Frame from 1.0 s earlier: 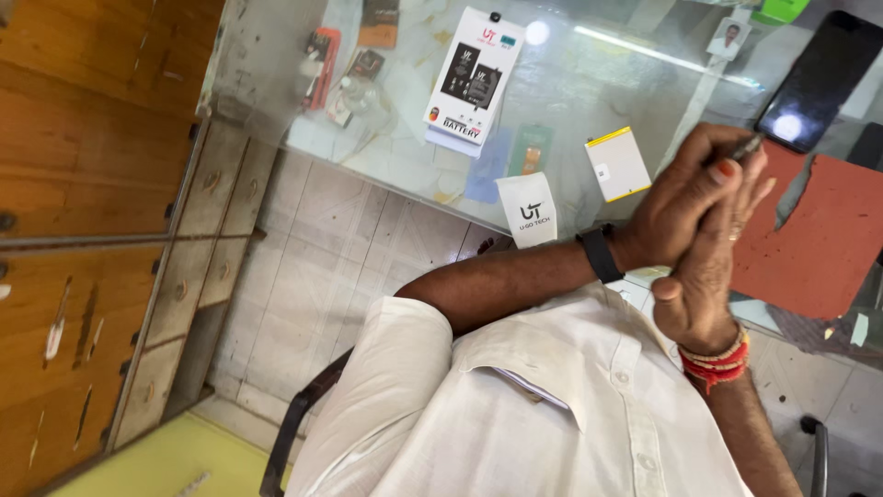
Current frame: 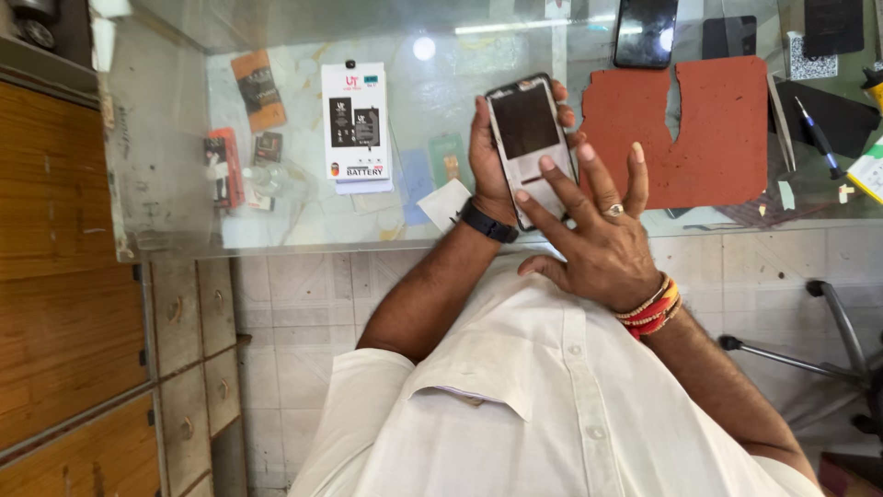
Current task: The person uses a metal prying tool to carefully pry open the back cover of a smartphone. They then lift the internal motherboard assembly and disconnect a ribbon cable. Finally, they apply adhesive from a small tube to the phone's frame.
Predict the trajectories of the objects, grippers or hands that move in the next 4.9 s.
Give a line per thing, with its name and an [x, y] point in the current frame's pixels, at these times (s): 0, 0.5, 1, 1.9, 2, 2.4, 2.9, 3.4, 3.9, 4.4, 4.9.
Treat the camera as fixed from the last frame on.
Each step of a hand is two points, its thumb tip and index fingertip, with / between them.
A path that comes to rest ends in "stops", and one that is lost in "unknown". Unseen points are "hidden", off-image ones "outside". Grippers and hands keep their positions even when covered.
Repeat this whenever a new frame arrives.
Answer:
opened smartphone: [533, 149] [544, 164] [555, 184] [543, 169] [568, 169] [635, 171] [638, 155] [694, 139] stops
yellow glue tube with black cap: [875, 87] [875, 87] [875, 87] [875, 87] [875, 87] outside [856, 96] [771, 126] [680, 135] [696, 141] [691, 157]
left hand: [474, 95]/[552, 82] [494, 103]/[570, 102] [515, 127]/[569, 125] [497, 116]/[530, 111] [525, 118]/[556, 113] [608, 148]/[603, 122] [708, 180]/[708, 146] [716, 155]/[721, 119] [675, 152]/[696, 108] [680, 163]/[702, 110] [686, 173]/[708, 124]
right hand: [515, 268]/[520, 201] [518, 292]/[516, 218] [532, 265]/[533, 171] [870, 150]/[874, 145] outside [861, 90]/outside [825, 114]/[872, 78] [756, 136]/[791, 103] [724, 125]/[736, 108] [739, 121]/[751, 118] [746, 139]/[755, 133]

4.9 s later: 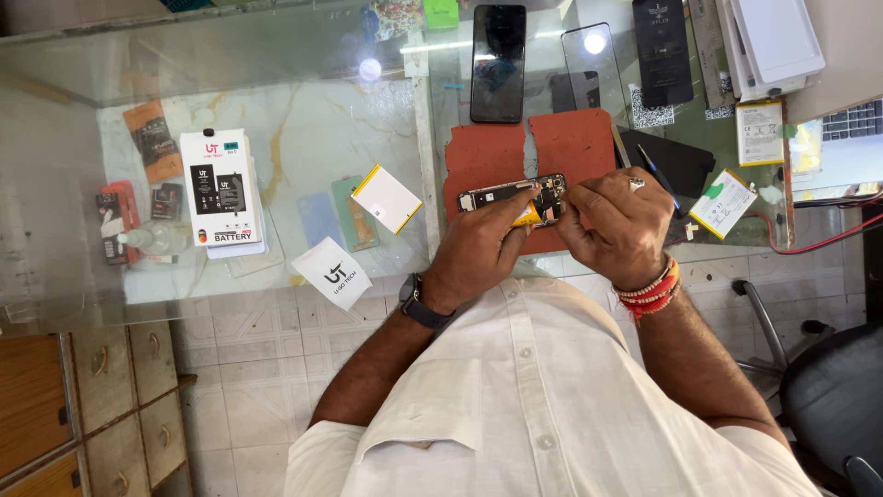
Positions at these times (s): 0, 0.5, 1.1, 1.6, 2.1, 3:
yellow glue tube with black cap: [527, 214] [524, 229] [528, 233] [524, 233] [519, 239] [522, 249]
left hand: [526, 228]/[537, 184] [520, 244]/[539, 205] [525, 249]/[544, 212] [520, 249]/[540, 214] [521, 254]/[538, 232] [524, 263]/[539, 235]
right hand: [567, 199]/[569, 195] [574, 218]/[572, 220] [583, 222]/[582, 222] [614, 215]/[612, 217] [554, 228]/[560, 219] [572, 249]/[569, 243]

